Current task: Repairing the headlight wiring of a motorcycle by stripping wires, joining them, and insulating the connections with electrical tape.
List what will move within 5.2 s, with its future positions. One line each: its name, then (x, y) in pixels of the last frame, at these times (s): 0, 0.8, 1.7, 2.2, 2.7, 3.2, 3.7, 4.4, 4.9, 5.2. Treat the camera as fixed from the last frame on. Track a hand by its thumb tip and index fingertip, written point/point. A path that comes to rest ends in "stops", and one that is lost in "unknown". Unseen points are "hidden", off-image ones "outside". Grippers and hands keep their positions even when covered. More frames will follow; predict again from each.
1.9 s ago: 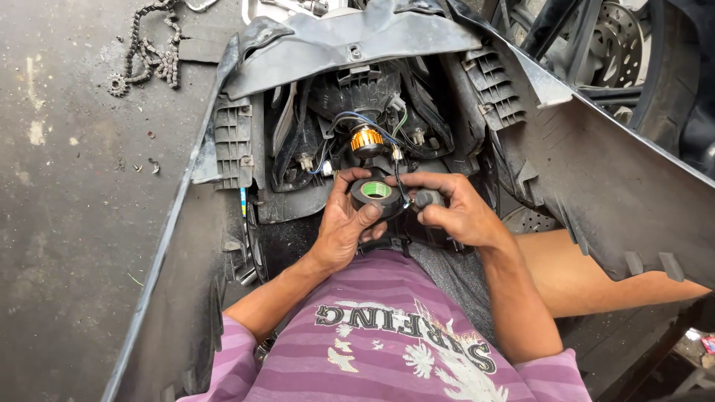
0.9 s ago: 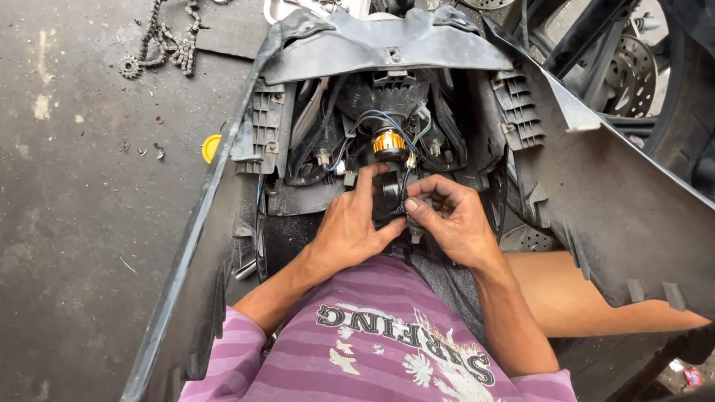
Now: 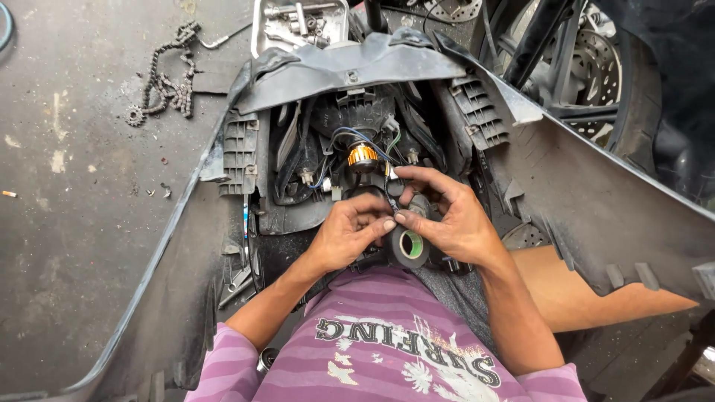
black electrical tape roll with green core: (410, 245) hidden (428, 222) (436, 222) (436, 222) (436, 222) hidden hidden hidden hidden
grey headlight socket with wires: (418, 207) (415, 196) (389, 216) (399, 220) (403, 216) (407, 224) (398, 222) (414, 220) (404, 224) (409, 214)
left hand: (393, 222)/(394, 212) (398, 209)/(396, 213) (374, 210)/(381, 199) (384, 230)/(401, 205) (389, 225)/(400, 201) (396, 218)/(408, 210) (390, 211)/(407, 209) (391, 201)/(400, 206) (390, 200)/(396, 205) (388, 198)/(394, 201)
right hand: (396, 216)/(395, 175) (407, 218)/(405, 217) (411, 236)/(419, 202) outside outside (422, 358)/(395, 363) (398, 230)/(402, 205) (422, 228)/(424, 215) (398, 232)/(398, 219) (409, 217)/(406, 203)

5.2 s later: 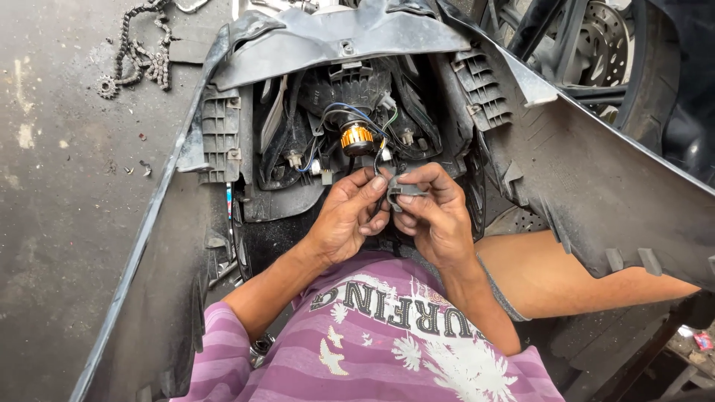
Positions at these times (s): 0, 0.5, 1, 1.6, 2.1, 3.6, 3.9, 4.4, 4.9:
grey headlight socket with wires: (403, 193) (396, 192) (398, 198) (402, 201) (391, 198) (386, 195) (387, 191) (396, 181) (393, 192)
left hand: (381, 176)/(388, 180) (378, 171)/(389, 174) (382, 187)/(377, 162) (392, 213)/(396, 185) (385, 205)/(391, 180) (376, 202)/(387, 194) (386, 204)/(394, 188) (390, 199)/(399, 192) (388, 196)/(384, 199)
right hand: (403, 197)/(400, 182) (421, 203)/(397, 176) (399, 209)/(401, 194) (404, 203)/(422, 194) (389, 204)/(403, 204) (384, 204)/(395, 189) (390, 196)/(397, 184) (403, 184)/(404, 177) (398, 199)/(404, 186)

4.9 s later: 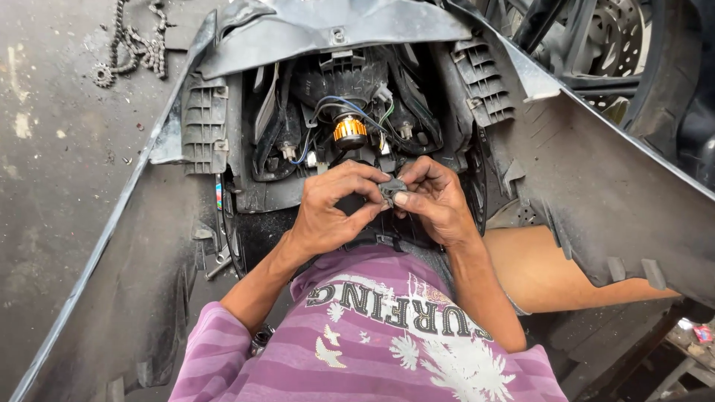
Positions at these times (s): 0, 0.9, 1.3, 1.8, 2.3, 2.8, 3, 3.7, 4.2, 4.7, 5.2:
black electrical tape roll with green core: hidden (436, 228) (443, 229) (439, 227) (410, 231) (423, 226) (422, 216) (404, 230) (445, 229) stops
grey headlight socket with wires: (392, 191) (420, 192) (417, 192) (414, 182) (416, 186) (413, 189) (410, 191) (380, 179) (430, 182) (431, 181) (423, 193)
left hand: (387, 196)/(383, 199) (391, 199)/(413, 185) (403, 204)/(407, 188) (407, 195)/(416, 184) (405, 195)/(413, 190) (402, 213)/(419, 185) (398, 197)/(415, 184) (386, 184)/(381, 165) (411, 218)/(425, 192) (416, 219)/(426, 208) (399, 186)/(404, 191)
right hand: (397, 198)/(404, 185) (426, 228)/(429, 215) (443, 238)/(451, 228) (414, 218)/(430, 211) (417, 199)/(421, 177) (425, 191)/(414, 181) (425, 209)/(430, 184) (408, 232)/(408, 216) (427, 242)/(451, 214) (422, 253)/(442, 226) (434, 242)/(449, 244)

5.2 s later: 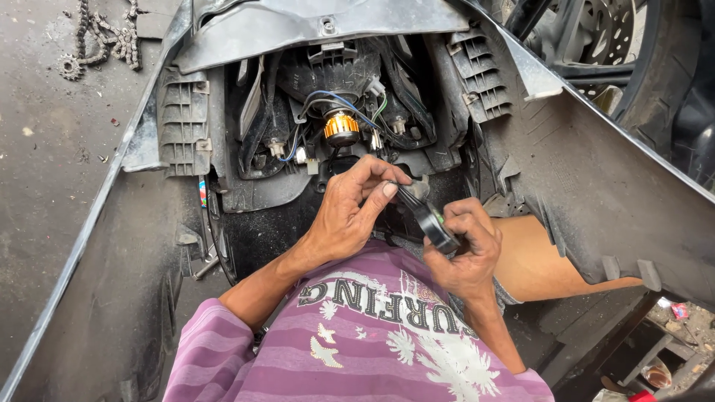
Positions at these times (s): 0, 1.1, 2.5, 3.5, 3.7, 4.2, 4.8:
black electrical tape roll with green core: (437, 229) hidden (428, 192) (427, 189) (428, 190) (431, 191) (433, 196)
grey headlight socket with wires: (416, 189) (412, 187) (401, 183) (386, 184) (391, 181) (395, 184) (400, 188)
left hand: (391, 182)/(395, 187) (393, 184)/(389, 184) (388, 190)/(396, 176) (391, 196)/(389, 176) (395, 195)/(395, 174) (398, 204)/(396, 173) (400, 201)/(400, 175)
right hand: (427, 237)/(442, 238) (411, 202)/(413, 188) (404, 202)/(405, 179) (404, 199)/(405, 181) (409, 196)/(409, 180) (408, 184)/(409, 175) (416, 181)/(412, 183)

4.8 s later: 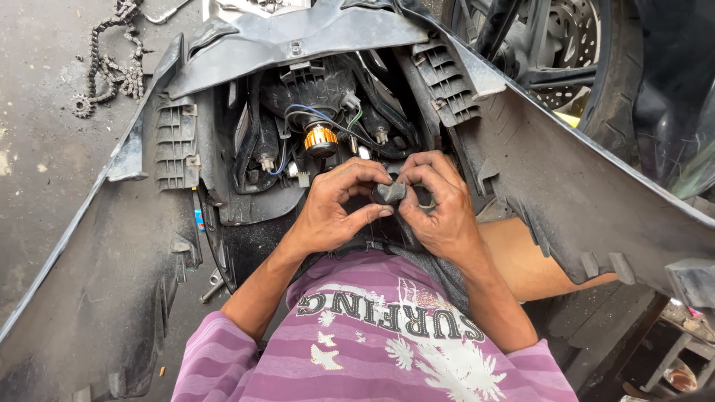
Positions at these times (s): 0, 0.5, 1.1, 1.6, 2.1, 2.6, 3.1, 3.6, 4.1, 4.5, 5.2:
black electrical tape roll with green core: (422, 200) (421, 198) (420, 204) (422, 196) (416, 220) (417, 215) (415, 222) (415, 218) (415, 191) (414, 179) (415, 188)
grey headlight socket with wires: (390, 193) (386, 195) (387, 198) (392, 195) (401, 197) (405, 198) (399, 195) (392, 190) (379, 187) stops
left hand: (390, 206)/(388, 181) (387, 210)/(383, 182) (388, 212)/(386, 185) (390, 214)/(387, 184) (395, 220)/(392, 191) (400, 219)/(396, 195) (399, 209)/(387, 181) (396, 204)/(379, 183) (381, 200)/(365, 177) stops
right hand: (405, 186)/(401, 189) (399, 187)/(397, 189) (398, 195)/(395, 190) (398, 190)/(400, 189) (407, 192)/(399, 188) (404, 192)/(407, 190) (410, 198)/(414, 204) (389, 239)/(406, 199) (396, 205)/(389, 177) (390, 195)/(387, 178) (400, 195)/(395, 195)

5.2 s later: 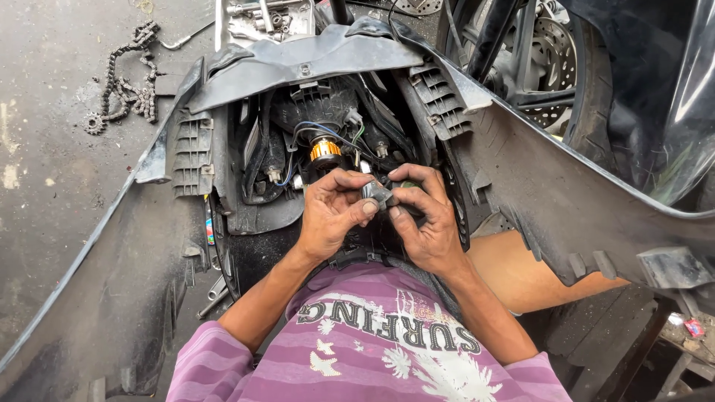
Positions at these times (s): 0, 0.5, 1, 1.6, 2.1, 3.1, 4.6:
black electrical tape roll with green core: (409, 199) (411, 208) (412, 210) (403, 211) (405, 203) (390, 173) (385, 156)
left hand: (377, 207)/(365, 186) (375, 197)/(370, 175) (379, 200)/(372, 168) (372, 200)/(368, 174) (375, 200)/(378, 176) (384, 211)/(392, 190) (377, 199)/(376, 191)
right hand: (395, 206)/(390, 206) (397, 208)/(389, 205) (397, 206)/(390, 202) (382, 204)/(380, 197) (385, 198)/(385, 191) (389, 195)/(389, 177) (394, 176)/(379, 160)

